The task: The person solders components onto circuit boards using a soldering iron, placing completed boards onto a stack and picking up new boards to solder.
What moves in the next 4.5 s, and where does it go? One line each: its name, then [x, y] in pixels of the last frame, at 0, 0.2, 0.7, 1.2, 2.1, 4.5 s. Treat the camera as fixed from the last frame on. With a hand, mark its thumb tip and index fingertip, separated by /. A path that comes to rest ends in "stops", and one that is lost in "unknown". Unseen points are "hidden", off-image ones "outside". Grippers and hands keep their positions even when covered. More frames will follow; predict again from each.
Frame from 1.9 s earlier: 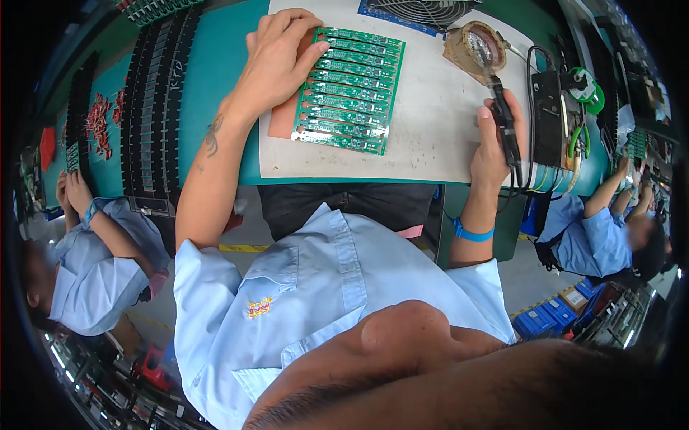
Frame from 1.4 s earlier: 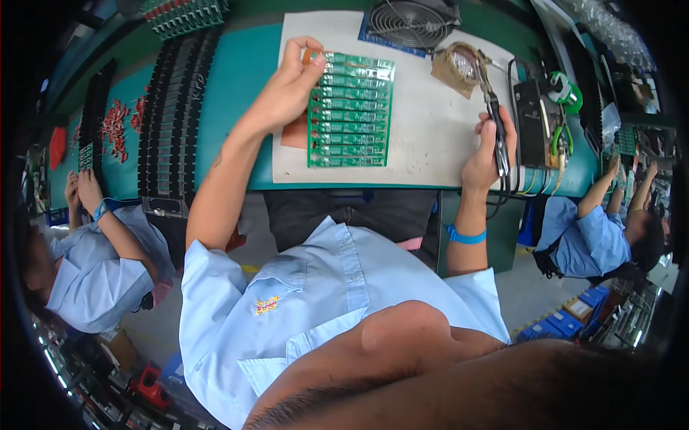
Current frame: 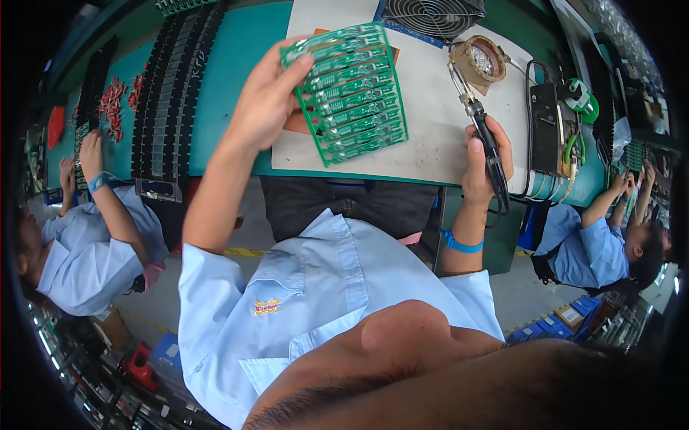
green circuit board panel: [349, 95] [344, 88] [344, 90] [345, 91] [343, 88] [330, 81]
black-handled soldering iron: [481, 127] [466, 143] [428, 158] [457, 143] [499, 121] [397, 147]
left hand: [304, 55]/[316, 43] [318, 44]/[322, 35] [320, 42]/[326, 34] [321, 47]/[328, 36] [311, 46]/[320, 38] [272, 95]/[276, 77]
right hand: [465, 142]/[484, 120] [453, 159]/[474, 132] [419, 182]/[427, 152] unknown

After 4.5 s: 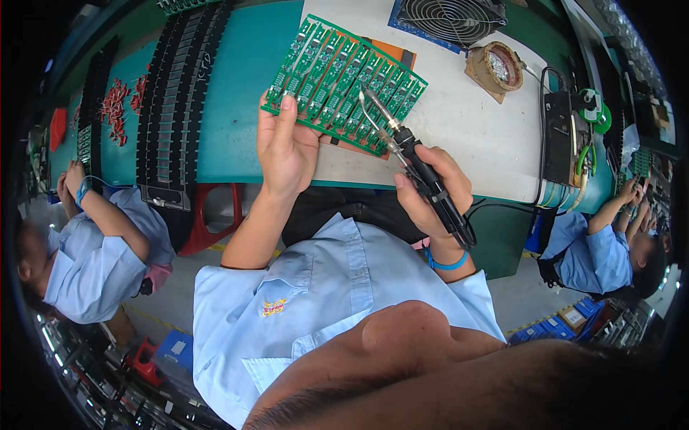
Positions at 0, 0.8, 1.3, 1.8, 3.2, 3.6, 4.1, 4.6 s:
green circuit board panel: [344, 86] [344, 84] [344, 87] [350, 89] [329, 77] [304, 48] [287, 3] outside
black-handled soldering iron: [413, 157] [408, 151] [490, 139] [503, 136] [496, 137] [518, 143] [518, 142] [501, 139]
left hand: [284, 100]/[287, 81] [284, 102]/[288, 84] [280, 98]/[286, 79] [272, 99]/[281, 78] [254, 93]/[266, 70] [225, 69]/[241, 45] [221, 16]/[232, 5] outside
right hand: [397, 180]/[411, 148] [392, 173]/[406, 140] [467, 153]/[496, 132] [479, 139]/[506, 123] [480, 147]/[504, 128] [529, 161]/[524, 131] [526, 161]/[523, 133] [485, 149]/[508, 134]

